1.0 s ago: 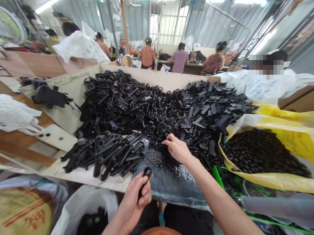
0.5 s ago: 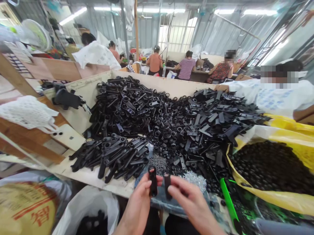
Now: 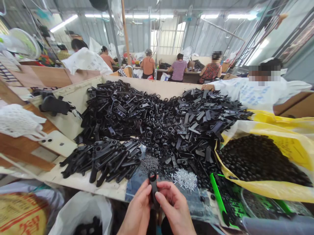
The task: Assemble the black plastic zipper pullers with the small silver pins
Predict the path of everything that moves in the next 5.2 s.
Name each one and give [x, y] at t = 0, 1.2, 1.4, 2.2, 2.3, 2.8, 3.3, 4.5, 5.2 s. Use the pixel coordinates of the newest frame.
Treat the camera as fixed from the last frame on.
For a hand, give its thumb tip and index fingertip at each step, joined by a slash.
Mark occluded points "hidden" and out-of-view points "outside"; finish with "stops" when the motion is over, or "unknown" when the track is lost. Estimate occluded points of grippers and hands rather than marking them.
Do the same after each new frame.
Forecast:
black plastic puller with ring end: [154, 187] [153, 200] [158, 200] [141, 185] [137, 177] hidden hidden hidden hidden
black plastic puller with ring end: hidden hidden hidden hidden hidden hidden hidden [153, 173] [155, 197]
flat black plastic cover: [155, 193] [152, 207] hidden hidden hidden hidden hidden hidden hidden
thin silver metal pin: hidden [175, 190] [170, 188] [151, 140] [150, 136] [144, 122] [150, 134] hidden [169, 221]
left hand: [151, 185]/[155, 177] [159, 194]/[159, 192] [159, 199]/[155, 187] unknown
right hand: [157, 192]/[156, 188] [158, 200]/[163, 198] [157, 200]/[154, 192] [137, 188]/[140, 192] [131, 182]/[134, 183] [140, 122]/[142, 121] [149, 134]/[148, 136] [160, 174]/[154, 166] [165, 199]/[156, 191]

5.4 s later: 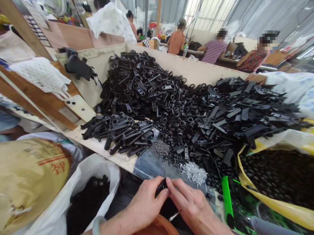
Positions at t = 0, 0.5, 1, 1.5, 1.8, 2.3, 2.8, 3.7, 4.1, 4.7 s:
black plastic puller with ring end: [161, 187] [163, 201] [160, 212] [164, 221] [162, 215] [152, 191] [151, 188] [153, 162] [157, 161] [151, 169]
thin silver metal pin: [174, 216] outside outside [176, 224] [176, 208] [175, 187] [170, 181] hidden hidden hidden
left hand: [167, 189]/[168, 191] [166, 207]/[170, 202] [166, 215]/[171, 214] [168, 226]/[173, 221] [166, 219]/[174, 206] [152, 197]/[156, 182] [159, 193]/[155, 182] [155, 164]/[155, 164] [154, 162]/[155, 166] [161, 171]/[157, 177]
right hand: [176, 192]/[164, 181] [180, 213]/[165, 198] [176, 225]/[166, 207] [173, 231]/[166, 212] [170, 214]/[165, 202] [161, 186]/[155, 177] [158, 181]/[152, 176] [173, 167]/[170, 167] [172, 163]/[167, 165] [165, 172]/[161, 177]

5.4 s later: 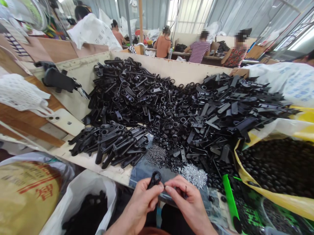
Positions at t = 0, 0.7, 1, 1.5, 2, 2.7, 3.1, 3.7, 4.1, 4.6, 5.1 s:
black plastic puller with ring end: [154, 181] [161, 182] [162, 183] [164, 188] [164, 188] [156, 185] [157, 185] [157, 185] [156, 186] [157, 185] [159, 185]
left hand: [165, 184]/[161, 190] [172, 181]/[167, 190] [173, 184]/[169, 191] [174, 200]/[171, 188] [167, 195]/[168, 188] [162, 184]/[161, 180] [162, 184]/[162, 184] [164, 182]/[163, 189] [163, 181]/[162, 186] [163, 183]/[162, 186] [160, 187]/[161, 182]
right hand: [167, 187]/[164, 190] [176, 190]/[172, 187] [177, 192]/[173, 189] [173, 191]/[170, 189] [172, 190]/[167, 194] [174, 195]/[166, 192] [170, 193]/[161, 193] [167, 191]/[160, 194] [170, 196]/[161, 194] [172, 199]/[161, 189] [170, 198]/[162, 193]

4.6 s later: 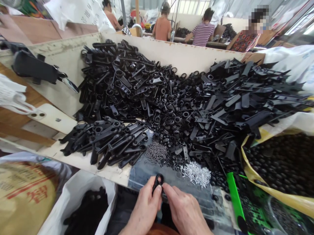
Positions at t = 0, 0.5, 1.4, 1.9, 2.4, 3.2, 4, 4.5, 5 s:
black plastic puller with ring end: [157, 184] [159, 184] [163, 183] [153, 174] [151, 167] [162, 174] [157, 208] [147, 180] [149, 179]
flat black plastic cover: hidden hidden hidden [194, 165] [165, 177] [165, 184] hidden hidden hidden
left hand: [164, 183]/[163, 184] [160, 187]/[162, 180] [164, 180]/[163, 180] [154, 170]/[158, 163] [161, 170]/[153, 158] [166, 174]/[166, 168] unknown
right hand: [173, 197]/[161, 187] [171, 197]/[163, 192] [180, 169]/[178, 166] [176, 157]/[173, 159] [177, 190]/[168, 179] [171, 195]/[167, 184] [148, 211]/[148, 206] [164, 163]/[161, 166] [163, 160]/[163, 162]

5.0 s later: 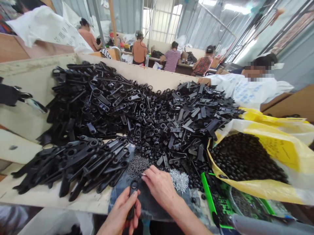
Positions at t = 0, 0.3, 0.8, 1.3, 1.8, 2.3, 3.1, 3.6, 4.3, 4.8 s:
black plastic puller with ring end: [132, 198] [133, 199] [134, 200] [86, 164] hidden hidden hidden hidden hidden hidden
flat black plastic cover: hidden hidden hidden hidden hidden hidden hidden hidden [164, 159] [162, 185]
thin silver metal pin: hidden hidden hidden hidden [165, 151] [162, 150] [161, 151] hidden hidden [173, 170]
left hand: [141, 187]/[139, 193] [142, 187]/[139, 194] [141, 188]/[142, 191] [89, 167]/[96, 159] [93, 160]/[99, 152] [100, 151]/[106, 139] [127, 116]/[140, 109] [141, 141]/[147, 131] [153, 142]/[158, 133] [153, 138]/[151, 136]
right hand: [147, 174]/[147, 176] [162, 152]/[160, 153] [176, 150]/[172, 150] [166, 158]/[166, 156] [166, 153]/[164, 156] [165, 152]/[164, 157] [164, 151]/[161, 154] [168, 151]/[165, 155] [168, 162]/[165, 161] [164, 173]/[161, 175]

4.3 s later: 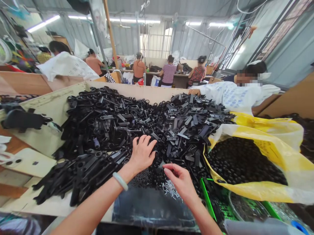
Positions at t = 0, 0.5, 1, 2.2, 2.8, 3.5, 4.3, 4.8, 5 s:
black plastic puller with ring end: hidden hidden [146, 193] [140, 202] [144, 209] [146, 222] outside outside outside
flat black plastic cover: [161, 166] [161, 193] hidden [165, 192] stops
small black plastic ring insert: hidden hidden hidden [157, 209] [158, 206] [152, 218] hidden hidden hidden
left hand: [152, 151]/[155, 142] [150, 147]/[148, 146] [141, 193]/[137, 190] [144, 207]/[139, 211] [138, 216]/[142, 212] [150, 228]/[156, 222] outside outside outside
right hand: [164, 169]/[162, 169] [162, 180]/[160, 183] [158, 164]/[155, 162] [153, 210]/[160, 214] [160, 205]/[157, 201] [155, 213]/[151, 214] outside outside outside

